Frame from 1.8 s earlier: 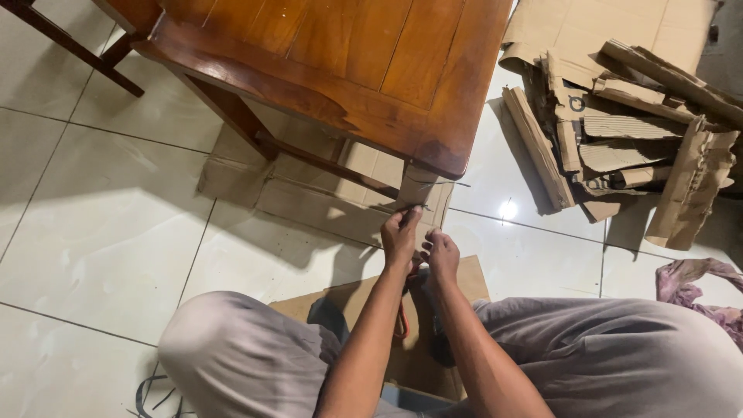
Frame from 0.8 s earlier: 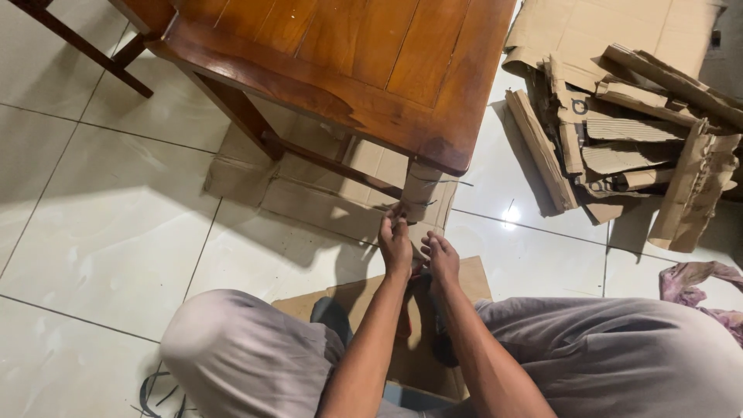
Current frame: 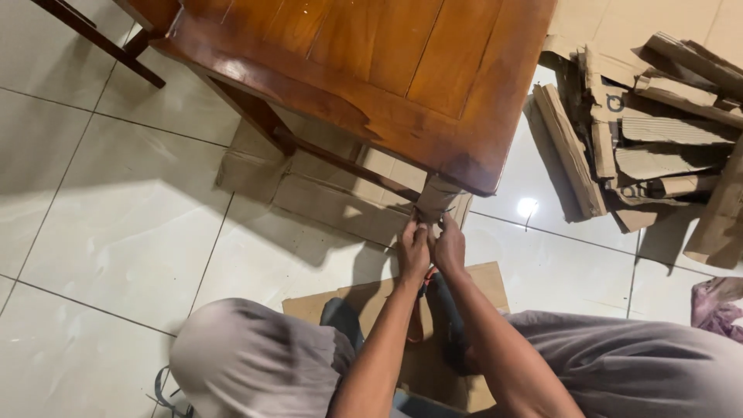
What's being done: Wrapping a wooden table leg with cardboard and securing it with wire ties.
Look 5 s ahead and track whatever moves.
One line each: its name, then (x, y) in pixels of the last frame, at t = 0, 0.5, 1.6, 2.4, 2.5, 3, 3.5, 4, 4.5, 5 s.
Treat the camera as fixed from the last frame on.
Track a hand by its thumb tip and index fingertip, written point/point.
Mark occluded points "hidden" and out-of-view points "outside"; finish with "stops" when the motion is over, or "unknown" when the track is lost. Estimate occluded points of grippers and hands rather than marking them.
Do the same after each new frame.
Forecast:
red-handled scissors: (423, 290) (423, 290) (410, 299) (412, 294) (412, 293) (397, 306) stops
left hand: (426, 226)/(424, 210) (428, 231)/(432, 220) (341, 261)/(341, 248) (412, 296)/(407, 294) (408, 300)/(404, 296) (375, 276)/(377, 254) (288, 287)/(291, 269) (196, 323)/(199, 308) (228, 341)/(211, 335) (208, 339)/(201, 342)
right hand: (425, 227)/(440, 214) (430, 227)/(439, 226) (412, 248)/(420, 233) (417, 290)/(421, 275) (417, 290)/(423, 278) (390, 268)/(390, 259) (307, 301)/(305, 296) (305, 299)/(303, 294) (311, 308)/(317, 300) (315, 312)/(321, 303)

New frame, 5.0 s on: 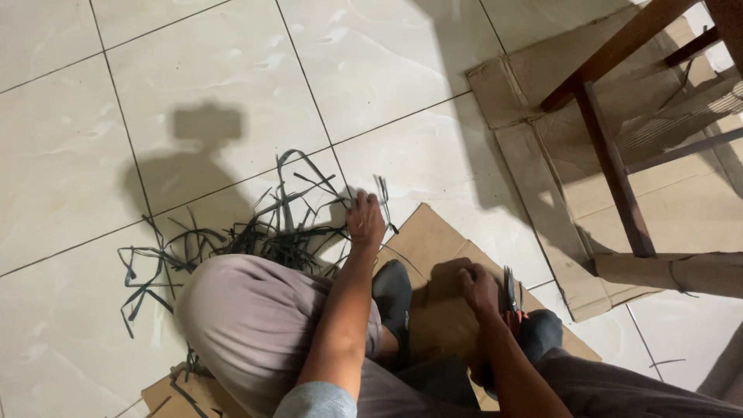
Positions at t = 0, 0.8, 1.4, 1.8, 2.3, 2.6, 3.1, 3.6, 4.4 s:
black wire tie: (358, 199) (493, 211) (587, 278) (632, 318) (688, 334) (635, 323) (613, 312) (627, 331) (616, 329)
left hand: (374, 206)/(371, 203) (495, 201)/(492, 200) (587, 263)/(581, 261) (628, 302)/(620, 294) (614, 302)/(609, 288) (649, 310)/(647, 297) (621, 289)/(601, 293) (612, 316)/(599, 311) (610, 322)/(601, 325)
right hand: (460, 271)/(463, 268) (528, 239)/(525, 230) (589, 291)/(587, 295) (615, 346)/(608, 344) (674, 346)/(679, 339) (659, 332)/(652, 328) (640, 327)/(636, 329) (641, 352)/(632, 348) (617, 342)/(616, 335)

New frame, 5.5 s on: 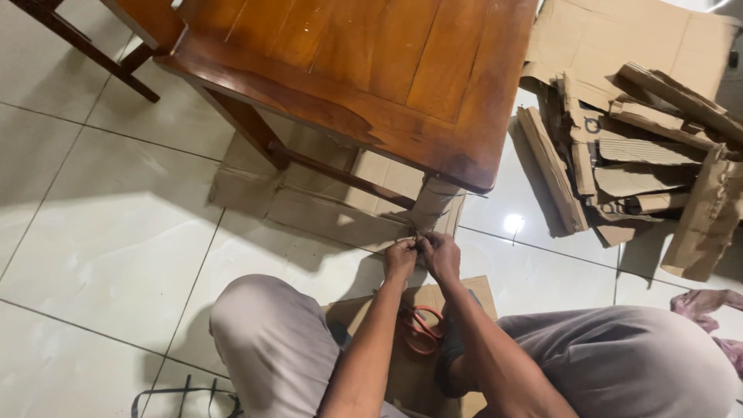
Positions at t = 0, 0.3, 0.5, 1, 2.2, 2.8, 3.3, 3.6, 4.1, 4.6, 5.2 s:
left hand: (416, 251)/(419, 244) (416, 249)/(416, 242) (420, 245)/(419, 242) (419, 244)/(422, 241) (419, 235)/(419, 237) (418, 238)/(418, 237) (421, 248)/(420, 241) (416, 245)/(416, 243) (407, 239)/(408, 239) (418, 244)/(420, 247) (407, 245)/(410, 249)
right hand: (418, 238)/(420, 239) (422, 235)/(424, 240) (427, 242)/(430, 242) (434, 247)/(428, 240) (426, 240)/(427, 243) (426, 243)/(426, 239) (425, 245)/(422, 241) (426, 246)/(427, 242) (434, 220)/(438, 226) (432, 224)/(438, 230) (426, 240)/(429, 244)

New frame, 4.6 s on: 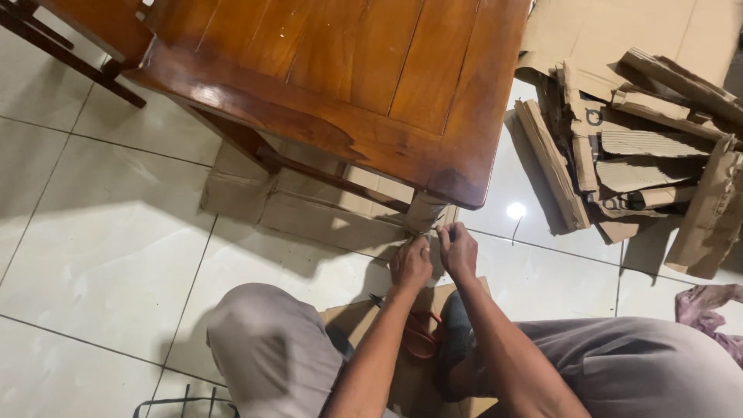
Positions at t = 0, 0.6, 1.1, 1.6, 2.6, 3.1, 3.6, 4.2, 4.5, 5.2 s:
left hand: (424, 251)/(426, 253) (413, 251)/(416, 254) (405, 250)/(411, 254) (404, 253)/(408, 254) (413, 237)/(416, 236) (416, 240)/(415, 242) (414, 239)/(413, 241) (418, 238)/(413, 244) (415, 241)/(420, 245) (425, 248)/(429, 247)
right hand: (438, 229)/(444, 235) (432, 244)/(435, 248) (427, 253)/(432, 258) (437, 238)/(442, 245) (429, 250)/(433, 259) (435, 246)/(437, 252) (429, 240)/(432, 234) (436, 232)/(437, 233) (436, 231)/(438, 234) (429, 240)/(429, 240)

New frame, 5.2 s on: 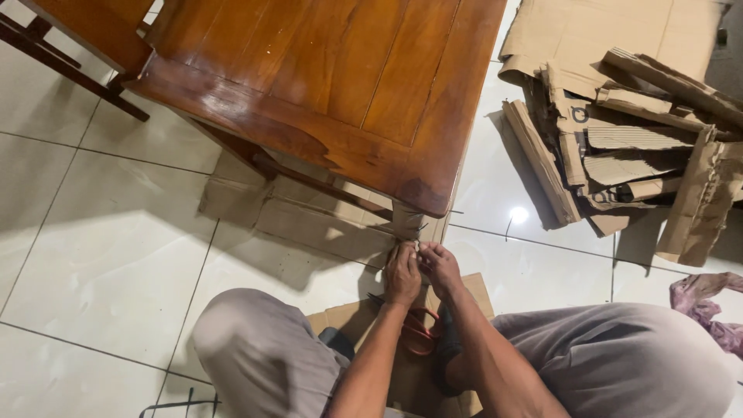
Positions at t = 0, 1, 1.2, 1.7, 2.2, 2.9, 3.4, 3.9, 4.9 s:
left hand: (414, 254)/(418, 254) (409, 243)/(413, 245) (410, 243)/(413, 246) (411, 245)/(410, 247) (409, 246)/(410, 246) (411, 260)/(415, 251) (408, 242)/(410, 240) stops
right hand: (419, 246)/(420, 246) (415, 248)/(414, 243) (415, 248)/(415, 244) (417, 243)/(420, 242) (416, 248)/(415, 243) (416, 243)/(414, 243) (412, 237)/(411, 238) (412, 238)/(412, 240) (424, 242)/(438, 239)

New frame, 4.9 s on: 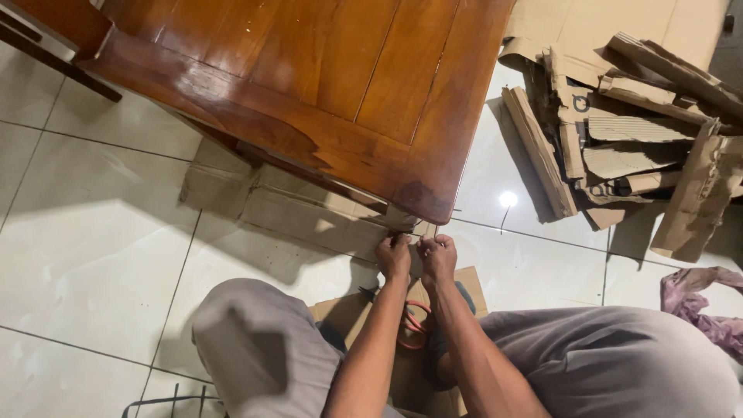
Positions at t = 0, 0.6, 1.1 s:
left hand: (407, 236)/(406, 237) (401, 242)/(396, 243) (331, 214)/(354, 216)
right hand: (423, 238)/(438, 235) (433, 258)/(443, 255) (454, 235)/(455, 230)

